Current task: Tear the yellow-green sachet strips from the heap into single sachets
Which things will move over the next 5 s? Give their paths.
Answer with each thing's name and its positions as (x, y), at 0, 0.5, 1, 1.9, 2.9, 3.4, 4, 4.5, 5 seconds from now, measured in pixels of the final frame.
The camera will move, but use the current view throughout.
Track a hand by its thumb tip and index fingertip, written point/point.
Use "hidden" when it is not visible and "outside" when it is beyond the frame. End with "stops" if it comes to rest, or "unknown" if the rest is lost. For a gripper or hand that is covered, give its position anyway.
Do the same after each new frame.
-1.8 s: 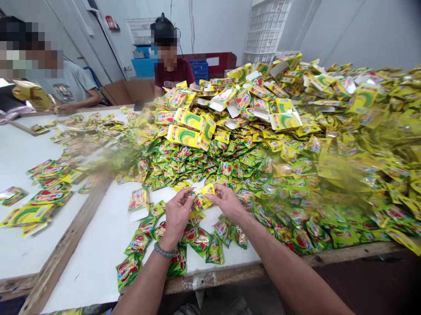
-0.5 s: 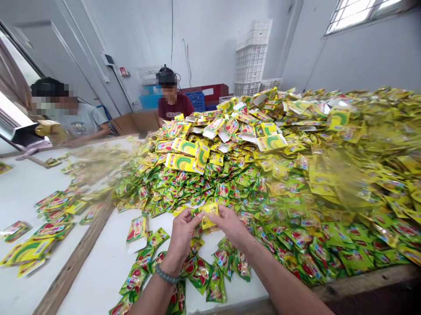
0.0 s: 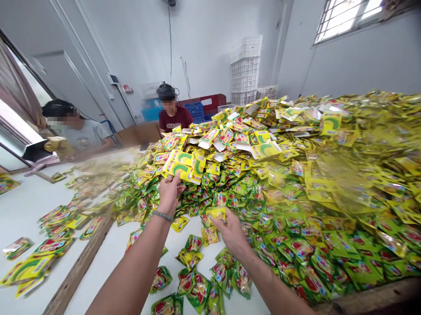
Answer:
yellow carton: (179, 170) (173, 169) (192, 234) (201, 248) (196, 246) (193, 252) (136, 236) hidden hidden
yellow sachet: (216, 214) (216, 217) (206, 224) (214, 225) hidden hidden hidden hidden hidden
yellow sachet: hidden hidden hidden hidden hidden hidden (208, 236) (206, 220) (202, 239)
green sachet: hidden hidden hidden hidden hidden hidden (194, 243) (187, 235) (195, 247)
left hand: (180, 171)/(176, 179) (175, 169)/(170, 172) (190, 223)/(198, 225) (208, 248)/(211, 240) (205, 245)/(206, 231) (203, 243)/(206, 233) (164, 244)/(166, 235) (188, 229)/(189, 233) (199, 235)/(201, 234)
right hand: (212, 216)/(213, 214) (211, 217)/(211, 216) (202, 226)/(202, 222) (210, 226)/(209, 223) (206, 228)/(206, 234) (199, 236)/(198, 231) (216, 246)/(203, 237) (209, 228)/(203, 224) (202, 232)/(203, 228)

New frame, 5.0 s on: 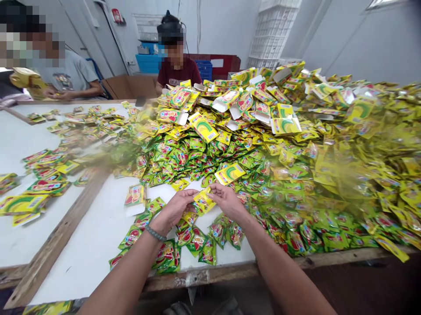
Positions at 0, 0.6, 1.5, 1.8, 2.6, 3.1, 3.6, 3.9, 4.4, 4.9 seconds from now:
yellow carton: (230, 174) (232, 172) (200, 186) (198, 200) (201, 204) (199, 205) (198, 205) (198, 208) (167, 228) hidden
yellow sachet: (205, 200) (226, 182) (215, 184) (226, 176) (215, 185) hidden hidden hidden hidden hidden
green sachet: (195, 207) (218, 186) (205, 188) (216, 178) hidden hidden hidden hidden hidden hidden
left hand: (203, 197)/(203, 196) (220, 175)/(213, 179) (195, 183)/(190, 180) (204, 194)/(202, 188) (208, 202)/(208, 194) (205, 201)/(204, 191) (205, 200)/(204, 189) (205, 199)/(204, 190) (175, 204)/(169, 211) (161, 196)/(161, 198)
right hand: (206, 194)/(206, 191) (227, 181)/(226, 181) (210, 187)/(208, 185) (220, 179)/(218, 177) (213, 187)/(216, 189) (210, 189)/(211, 196) (206, 189)/(209, 192) (199, 200)/(200, 205) (201, 201)/(198, 199) (199, 222)/(180, 212)

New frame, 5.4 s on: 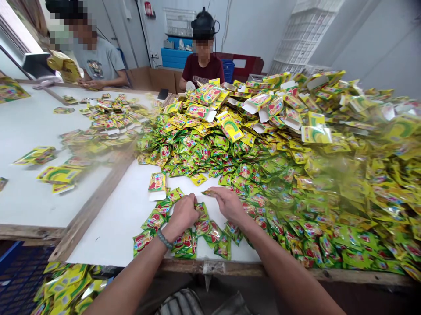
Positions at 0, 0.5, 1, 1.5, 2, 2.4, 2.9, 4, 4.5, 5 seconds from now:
yellow carton: (157, 185) (157, 185) (157, 185) (157, 185) (162, 184) (211, 199) (214, 203) hidden hidden hidden
yellow sachet: (209, 192) (221, 191) (226, 192) (229, 191) (226, 191) (235, 183) (227, 189) hidden hidden hidden
green sachet: (201, 212) (214, 189) (219, 191) (218, 192) (216, 192) (227, 183) hidden hidden hidden hidden
yellow sachet: (198, 179) (198, 179) (198, 179) (198, 179) (198, 179) (198, 179) (198, 179) (198, 179) (194, 179) (214, 182)
green sachet: hidden hidden hidden (177, 195) (177, 195) (177, 195) (177, 195) (177, 195) (178, 192) (200, 190)
left hand: (199, 209)/(197, 205) (218, 189)/(210, 188) (222, 194)/(215, 190) (177, 190)/(184, 176) (158, 192)/(157, 179) (213, 200)/(213, 196) (220, 204)/(217, 193) unknown
right hand: (216, 194)/(208, 191) (222, 186)/(223, 189) (226, 187)/(227, 189) (222, 191)/(220, 190) (220, 192)/(218, 192) (231, 184)/(228, 183) (224, 191)/(223, 189) (221, 191)/(218, 185) (201, 182)/(193, 181) (215, 180)/(213, 181)

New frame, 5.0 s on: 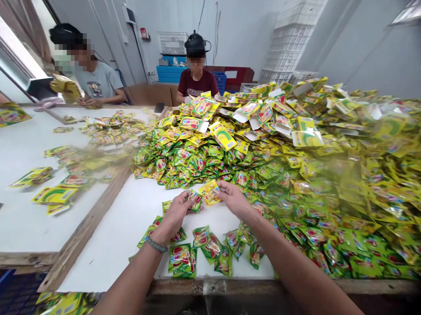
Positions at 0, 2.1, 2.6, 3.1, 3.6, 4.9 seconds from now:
yellow carton: hidden (299, 136) (206, 210) (195, 232) (199, 237) (199, 245)
yellow sachet: (210, 192) hidden (228, 229) (212, 208) (215, 213) hidden
green sachet: (195, 201) hidden (215, 227) hidden hidden hidden
left hand: (202, 197)/(198, 196) (236, 210)/(224, 215) (214, 208)/(212, 202) (202, 228)/(205, 219) (208, 233)/(210, 220) (209, 237)/(215, 230)
right hand: (210, 191)/(209, 191) (299, 137)/(301, 135) (224, 227)/(219, 222) (208, 217)/(207, 213) (213, 220)/(213, 221) (200, 251)/(201, 250)

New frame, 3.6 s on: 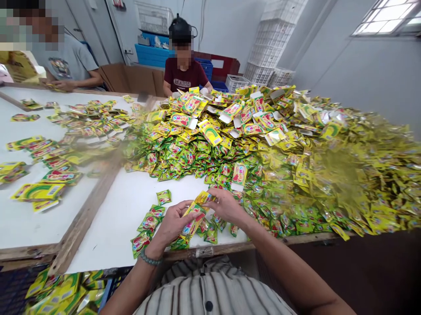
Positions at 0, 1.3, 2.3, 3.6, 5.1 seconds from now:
green sachet: (164, 197) (164, 197) (164, 197) (183, 197) (191, 210)
bunch of yellow sachets: hidden hidden hidden (233, 139) (200, 183)
left hand: (200, 213)/(201, 205) (201, 217)/(205, 212) (159, 175)/(152, 174) (184, 196)/(182, 191) (192, 201)/(191, 204)
right hand: (203, 205)/(203, 205) (195, 227)/(195, 227) (234, 178)/(234, 173) (230, 143)/(226, 137) (197, 204)/(196, 201)

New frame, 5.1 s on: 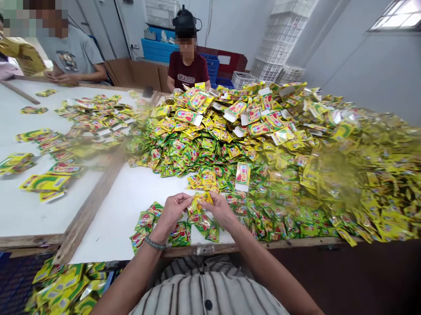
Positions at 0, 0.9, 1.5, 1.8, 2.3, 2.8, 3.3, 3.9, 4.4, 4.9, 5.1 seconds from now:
yellow carton: (243, 176) (243, 176) (214, 182) (202, 200) (203, 208) (204, 207) (204, 207) (195, 215) hidden hidden hidden
green sachet: (194, 207) (215, 201) (222, 192) (225, 187) hidden hidden hidden hidden hidden hidden hidden
yellow sachet: (204, 200) (221, 202) (224, 193) (235, 186) (222, 193) (220, 195) hidden hidden hidden hidden hidden
green sachet: hidden hidden hidden hidden hidden hidden hidden hidden (222, 170) (219, 184) (213, 187)
left hand: (196, 198)/(194, 201) (212, 202)/(207, 199) (200, 198)/(196, 178) (200, 198)/(197, 195) (200, 203)/(197, 202) (200, 203)/(198, 202) (205, 205)/(203, 198) (200, 208)/(199, 207) unknown
right hand: (201, 201)/(200, 198) (219, 203)/(215, 202) (227, 197)/(219, 195) (226, 188)/(223, 186) (218, 197)/(219, 197) (218, 199)/(216, 197) (217, 197)/(215, 196) (197, 211)/(198, 193) (221, 172)/(225, 169) (217, 188)/(218, 185) (217, 190)/(215, 186)

